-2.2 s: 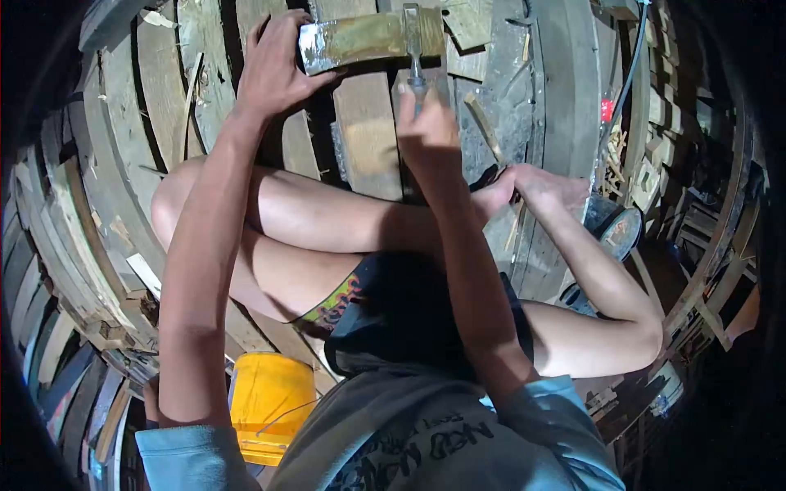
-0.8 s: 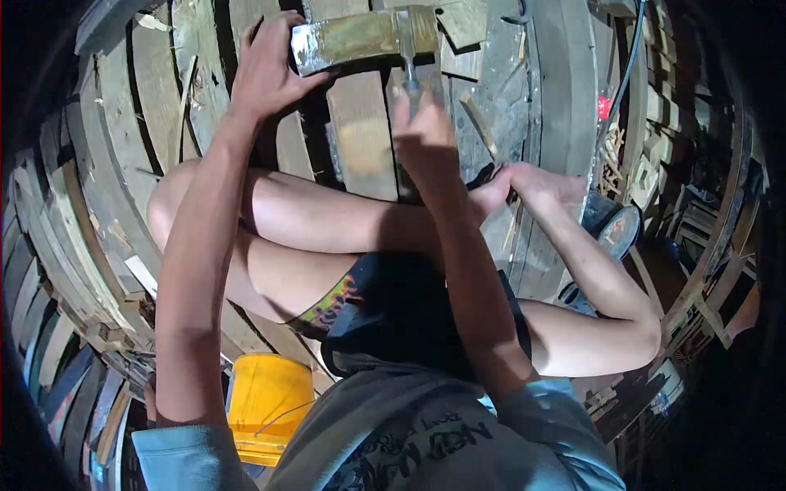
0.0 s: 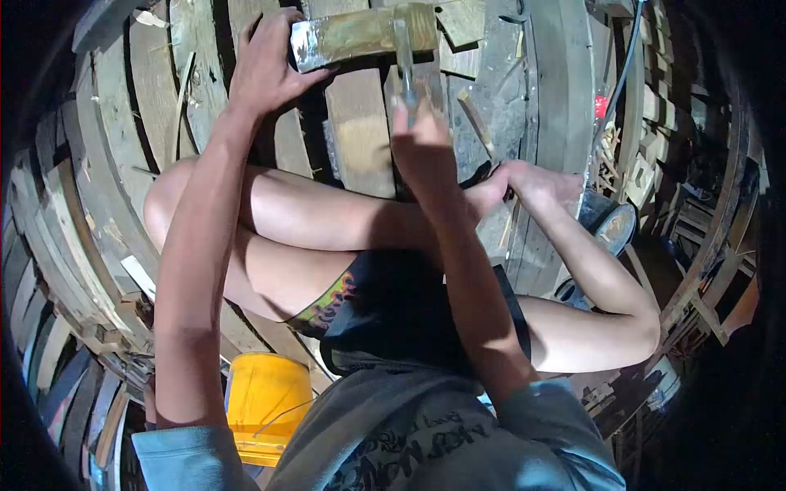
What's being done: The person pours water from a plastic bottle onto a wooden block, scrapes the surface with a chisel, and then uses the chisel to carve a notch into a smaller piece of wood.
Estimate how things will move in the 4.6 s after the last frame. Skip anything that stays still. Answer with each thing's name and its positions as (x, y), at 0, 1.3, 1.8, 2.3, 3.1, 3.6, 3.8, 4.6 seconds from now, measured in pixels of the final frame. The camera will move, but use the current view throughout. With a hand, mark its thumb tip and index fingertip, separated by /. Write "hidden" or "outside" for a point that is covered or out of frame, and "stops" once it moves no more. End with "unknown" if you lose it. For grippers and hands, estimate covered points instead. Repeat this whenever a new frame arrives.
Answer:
steel chisel with dark handle: (409, 91) (456, 128) (457, 131) (436, 107) (414, 75) (464, 69) (469, 56) (469, 64)
left hand: (323, 62)/(302, 12) (319, 65)/(302, 11) (320, 65)/(300, 10) (323, 66)/(299, 13) (323, 65)/(302, 15) (382, 56)/(360, 12) (390, 50)/(371, 8) (387, 52)/(374, 1)
right hand: (398, 106)/(412, 119) (459, 153)/(430, 160) (475, 170)/(443, 182) (425, 128)/(399, 142) (404, 98)/(417, 105) (455, 86)/(467, 85) (462, 78)/(475, 80) (461, 88)/(466, 90)

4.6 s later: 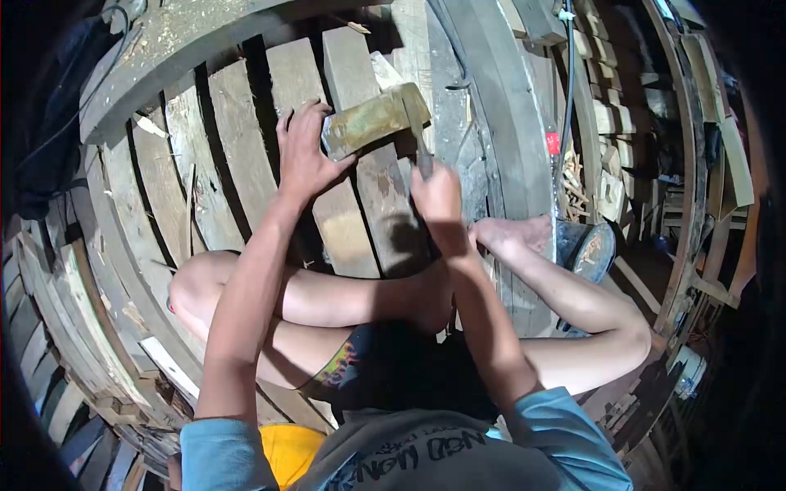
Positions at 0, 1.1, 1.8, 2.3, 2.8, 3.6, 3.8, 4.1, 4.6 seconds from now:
steel chisel with dark handle: (421, 147) (426, 140) (431, 169) (424, 132) (429, 161) (429, 165) (423, 135) (423, 133) (426, 152)

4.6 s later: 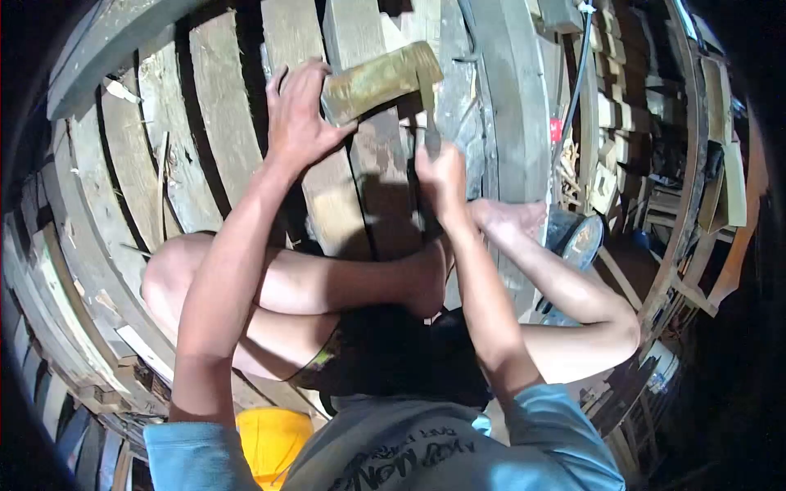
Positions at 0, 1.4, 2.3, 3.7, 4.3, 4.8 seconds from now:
steel chisel with dark handle: (431, 126) (434, 139) (432, 136) (428, 113) (432, 107) (431, 140)
right hand: (419, 140)/(423, 137) (423, 141)/(427, 141) (416, 152)/(423, 151) (417, 123)/(419, 126) (420, 124)/(421, 126) (417, 146)/(421, 141)

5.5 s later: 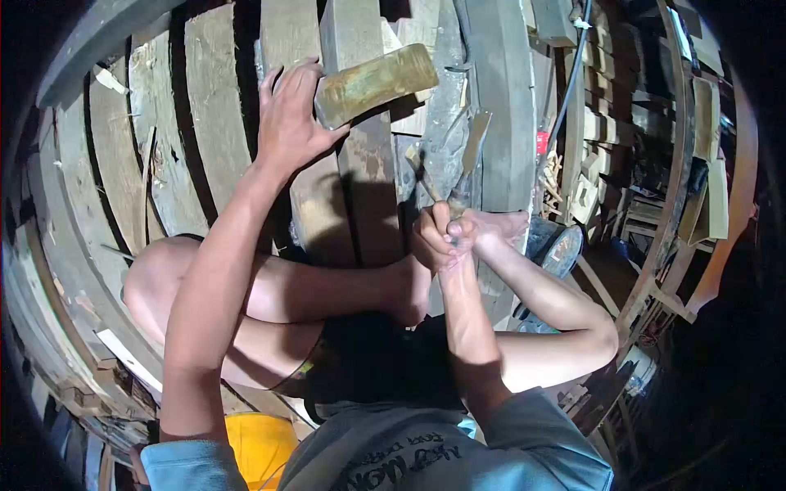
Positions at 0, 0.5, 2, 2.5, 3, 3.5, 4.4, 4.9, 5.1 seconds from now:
steel chisel with dark handle: (463, 188) (495, 166) (500, 180) (482, 192) (515, 195) (499, 183) (495, 203) (472, 214) (476, 220)
right hand: (458, 229)/(453, 236) (488, 171)/(476, 184) (493, 177)/(491, 188) (465, 194)/(466, 201) (501, 203)/(506, 205) (493, 181)/(491, 187) (484, 197)/(481, 203) (458, 209)/(454, 218) (470, 212)/(454, 218)

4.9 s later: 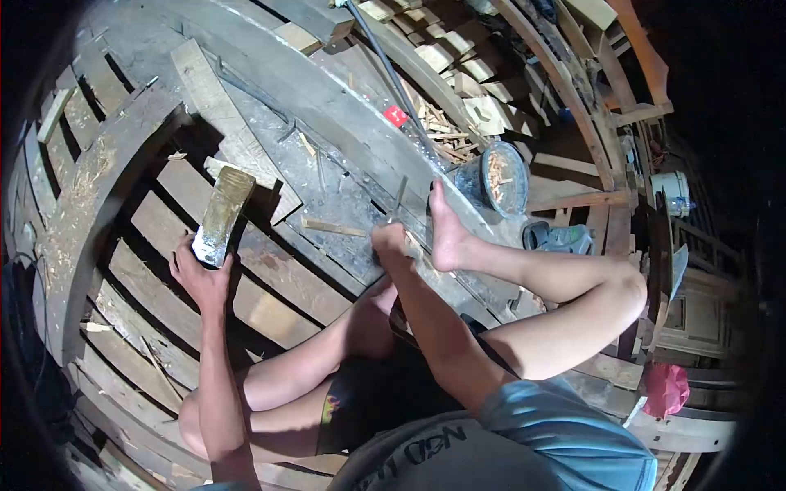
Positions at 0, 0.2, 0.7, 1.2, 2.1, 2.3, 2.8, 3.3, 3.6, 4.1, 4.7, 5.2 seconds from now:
steel chisel with dark handle: (394, 217) (395, 221) (406, 204) (411, 220) (406, 259) (406, 220) (412, 209) (403, 232) (410, 217) (394, 230) (432, 205) (432, 203)
right hand: (380, 224)/(385, 232) (383, 221)/(380, 234) (396, 202)/(403, 210) (414, 217)/(408, 225) (401, 263)/(409, 262) (401, 223)/(398, 222) (418, 208)/(402, 212) (399, 234)/(388, 242) (409, 220)/(394, 228) (385, 239)/(385, 236) (435, 225)/(419, 216) (441, 231)/(421, 219)

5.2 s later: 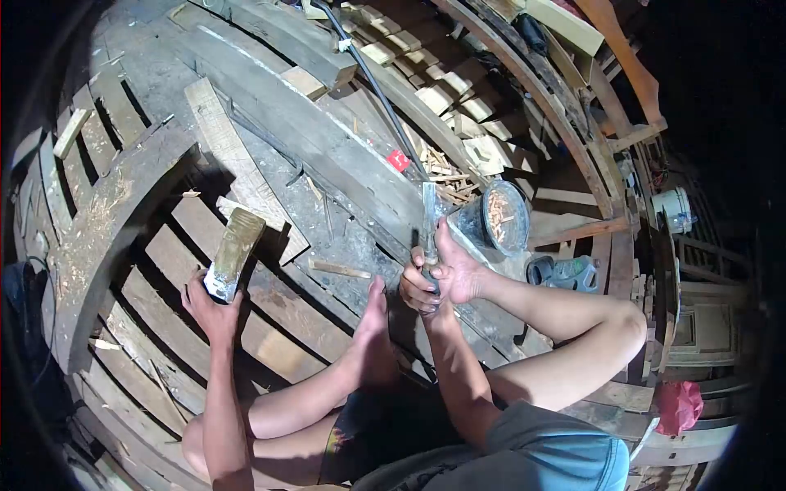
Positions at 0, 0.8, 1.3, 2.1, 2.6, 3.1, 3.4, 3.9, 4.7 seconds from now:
steel chisel with dark handle: (430, 245) (394, 237) (383, 231) (307, 300) (324, 311) (309, 312) (307, 312) (302, 311) (294, 319)
left hand: (235, 290)/(205, 272) (234, 290)/(206, 272) (236, 292)/(205, 272) (237, 292)/(205, 273) (238, 291)/(205, 274) (237, 290)/(204, 274) (238, 290)/(204, 274) (223, 284)/(175, 259) (247, 291)/(200, 256)
right hand: (439, 272)/(419, 261) (379, 251)/(374, 244) (364, 247)/(370, 238) (304, 308)/(312, 301) (339, 318)/(322, 325) (321, 326)/(308, 324) (317, 331)/(309, 324) (314, 333)/(306, 324) (305, 338)/(294, 328)

